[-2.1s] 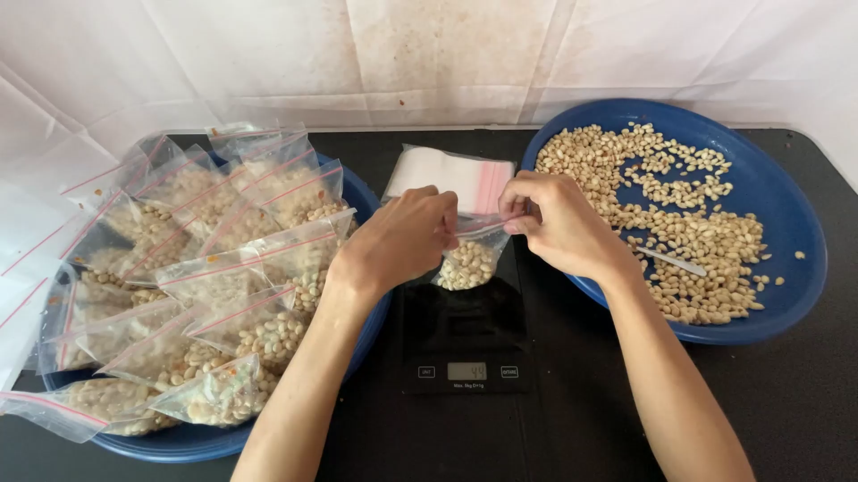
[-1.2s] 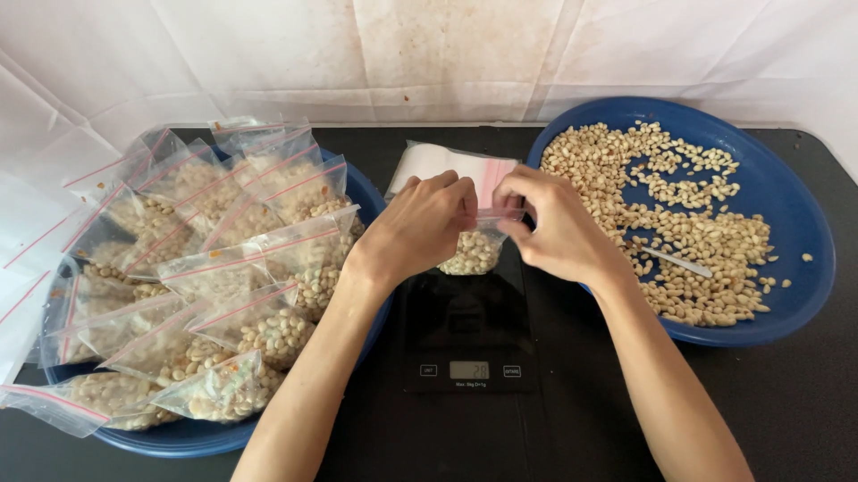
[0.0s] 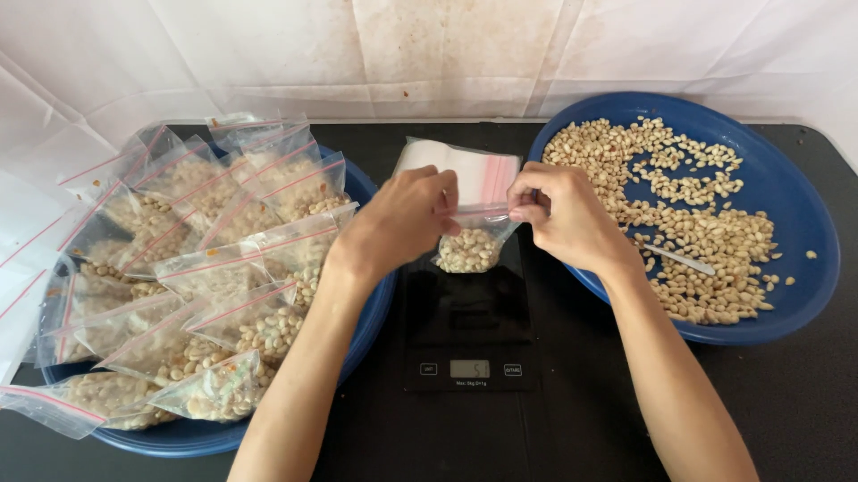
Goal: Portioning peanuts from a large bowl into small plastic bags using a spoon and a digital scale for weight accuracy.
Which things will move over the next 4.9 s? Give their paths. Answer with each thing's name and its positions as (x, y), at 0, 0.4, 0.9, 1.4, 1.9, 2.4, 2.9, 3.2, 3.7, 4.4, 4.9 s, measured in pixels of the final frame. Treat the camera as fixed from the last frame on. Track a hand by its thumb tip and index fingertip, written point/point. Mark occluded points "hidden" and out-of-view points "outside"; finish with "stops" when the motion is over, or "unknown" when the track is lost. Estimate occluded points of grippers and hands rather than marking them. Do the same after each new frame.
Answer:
zip bag filled with peanuts: (472, 241) (471, 239) (471, 244) (471, 255) (348, 274) (299, 321) stops
clear zip bag with red strip: hidden hidden hidden hidden hidden hidden hidden hidden hidden (481, 157) (504, 184)
left hand: (442, 225)/(451, 209) (438, 215)/(449, 221) (461, 221)/(465, 220) (466, 217)/(467, 225) (364, 222)/(352, 237) (305, 258)/(306, 226) (390, 223)/(384, 198) (389, 218)/(389, 196) (380, 216)/(388, 185) (469, 242)/(468, 197) (477, 215)/(476, 214)
right hand: (514, 211)/(512, 216) (508, 209)/(514, 218) (496, 221)/(495, 221) (483, 221)/(487, 221) (518, 201)/(517, 196) (533, 197)/(534, 199) (477, 224)/(466, 219) (480, 213)/(467, 206) (471, 198)/(472, 196) (501, 154)/(499, 129) (514, 152)/(505, 143)

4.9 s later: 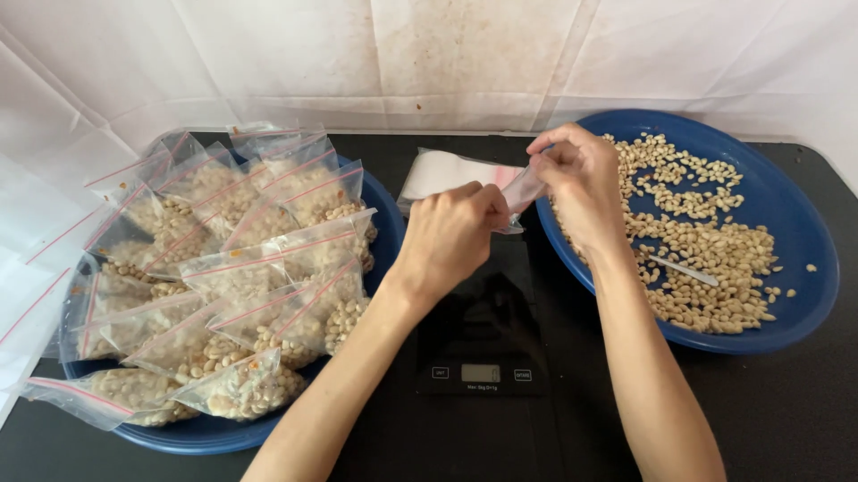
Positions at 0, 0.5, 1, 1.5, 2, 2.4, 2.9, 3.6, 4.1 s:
clear zip bag with red strip: (520, 191) (497, 202) (482, 226) (484, 218) (484, 212) (491, 190) (497, 195) (486, 200) (491, 200)
left hand: (493, 220)/(492, 220) (491, 221)/(487, 222) (481, 206)/(467, 216) (488, 213)/(469, 225) (484, 206)/(477, 223) (469, 208)/(453, 215) (512, 248)/(501, 143) (449, 223)/(478, 160) (490, 231)/(495, 159)
right hand: (530, 161)/(522, 153) (493, 212)/(495, 154) (489, 206)/(473, 171) (495, 206)/(482, 171) (498, 219)/(483, 164) (528, 207)/(518, 159) (510, 201)/(514, 166) (492, 223)/(479, 167) (494, 235)/(487, 178)

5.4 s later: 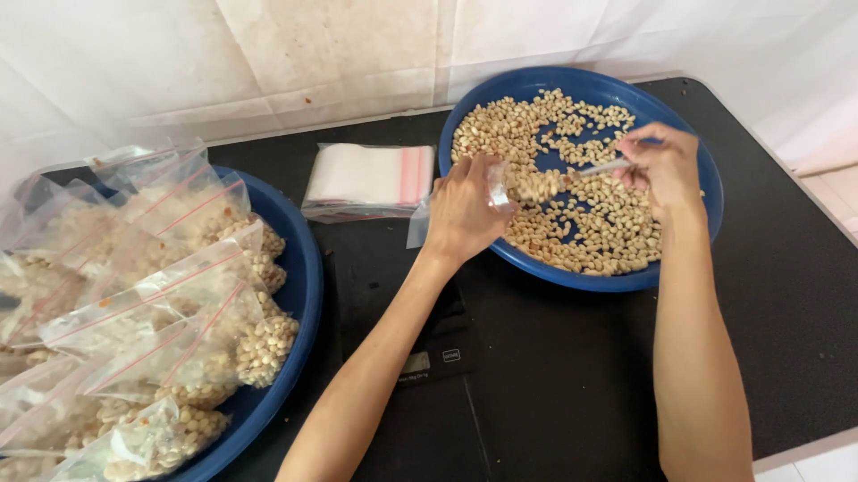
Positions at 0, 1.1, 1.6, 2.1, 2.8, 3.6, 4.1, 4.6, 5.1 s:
clear zip bag with red strip: (469, 201) (468, 203) (475, 205) (471, 200) (473, 189) (470, 192) (485, 191) stops
metal spoon: (585, 173) (581, 152) (571, 153) (606, 111) (648, 126) (572, 150) (594, 151) (560, 160) (685, 146)
left hand: (512, 206)/(497, 164) (519, 219)/(498, 163) (534, 222)/(506, 173) (527, 219)/(494, 160) (497, 207)/(476, 155) (496, 203)/(475, 152) (510, 210)/(489, 160) (510, 213)/(496, 165) (514, 207)/(487, 157)
right hand: (623, 150)/(617, 147) (626, 116)/(624, 113) (602, 107)/(596, 111) (675, 59)/(660, 72) (678, 132)/(669, 135) (607, 139)/(604, 136) (652, 137)/(638, 140) (600, 121)/(589, 130) (758, 157)/(739, 148)

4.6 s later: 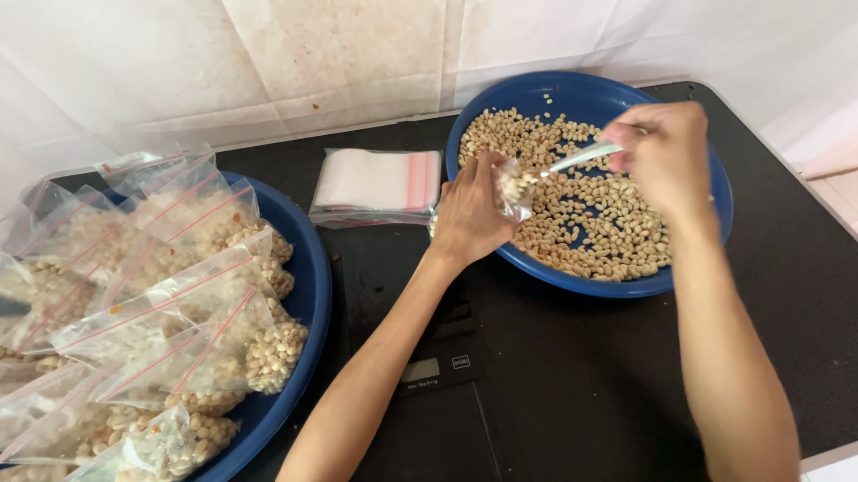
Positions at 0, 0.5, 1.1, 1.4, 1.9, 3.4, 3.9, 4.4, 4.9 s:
clear zip bag with red strip: (493, 198) (492, 192) (493, 193) (493, 192) (493, 195) (491, 199) (491, 199) (467, 193) (477, 194)
metal spoon: (567, 163) (691, 149) (636, 193) (715, 175) (618, 204) (603, 158) (554, 168) (618, 177) (581, 185)
left hand: (517, 216)/(502, 168) (521, 210)/(494, 160) (514, 212)/(494, 167) (519, 209)/(493, 166) (514, 213)/(494, 169) (503, 219)/(495, 175) (505, 212)/(495, 175) (496, 194)/(476, 165) (506, 206)/(485, 164)
right hand: (607, 125)/(597, 133) (766, 160)/(746, 151) (690, 203)/(673, 195) (755, 208)/(747, 190) (674, 208)/(657, 199) (662, 138)/(652, 144) (581, 133)/(567, 146) (689, 141)/(669, 144) (620, 162)/(612, 168)

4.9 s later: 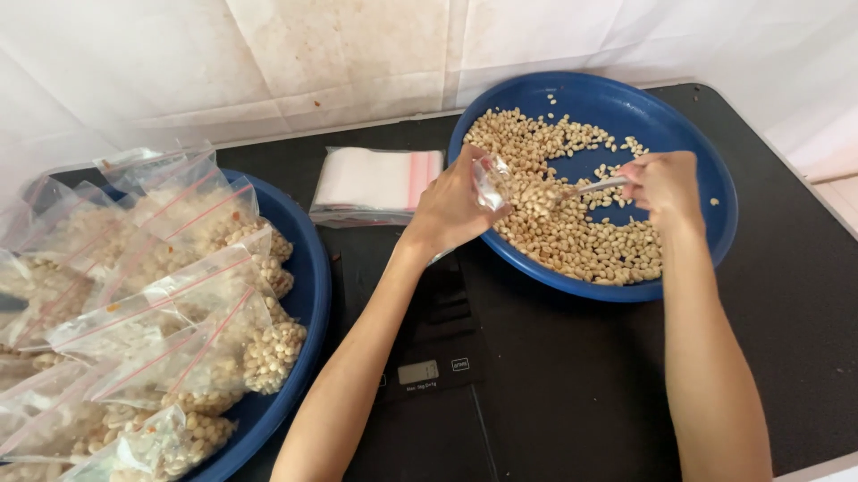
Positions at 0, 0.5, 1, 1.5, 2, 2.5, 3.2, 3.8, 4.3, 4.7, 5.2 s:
clear zip bag with red strip: (480, 195) (489, 197) (487, 199) (464, 194) (469, 196) (489, 197) (467, 201) (446, 197) (442, 198) (449, 200) (494, 197)
metal spoon: (585, 187) (598, 161) (542, 165) (594, 188) (575, 185) (604, 158) (590, 134) (571, 189) (572, 199) (586, 187) (610, 168)
left hand: (509, 208)/(489, 165) (517, 215)/(494, 168) (522, 218)/(497, 171) (505, 193)/(476, 165) (515, 213)/(487, 161) (521, 222)/(502, 167) (505, 197)/(490, 164) (483, 180)/(460, 154) (455, 176)/(460, 154) (478, 180)/(468, 162) (509, 228)/(505, 166)
right hand: (625, 164)/(616, 170) (658, 140)/(647, 142) (593, 123)/(576, 140) (645, 156)/(627, 159) (614, 167)/(606, 172) (665, 141)/(654, 138) (702, 130)/(659, 114) (602, 164)/(597, 167) (605, 179)/(595, 174) (626, 158)/(619, 164) (672, 148)/(667, 142)

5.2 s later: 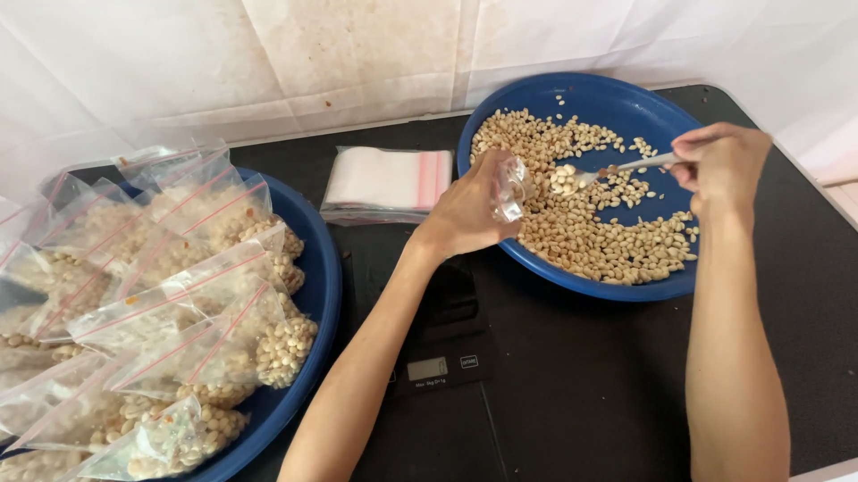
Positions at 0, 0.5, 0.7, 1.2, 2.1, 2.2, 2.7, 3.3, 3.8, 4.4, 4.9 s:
clear zip bag with red strip: (501, 195) (501, 194) (492, 195) (438, 220) (399, 252) (396, 252) (382, 248) (375, 250) (394, 261) (401, 261) (402, 266)
metal spoon: (618, 167) (570, 164) (551, 165) (632, 167) (568, 188) stops
left hand: (516, 227)/(513, 165) (517, 227)/(510, 171) (507, 216)/(508, 171) (448, 197)/(444, 175) (388, 253)/(401, 182) (386, 257)/(400, 172) (364, 255)/(373, 180) (348, 259)/(358, 206) (367, 274)/(377, 219) (373, 267)/(382, 220) (377, 286)/(388, 223)
right hand: (680, 148)/(675, 142) (638, 116)/(627, 113) (623, 139)/(598, 141) (721, 148)/(688, 132) (445, 210)/(412, 167) (414, 212)/(388, 148) (438, 211)/(412, 182) (411, 221)/(411, 221) (452, 251)/(444, 243) (454, 251)/(434, 234) (443, 269)/(418, 230)

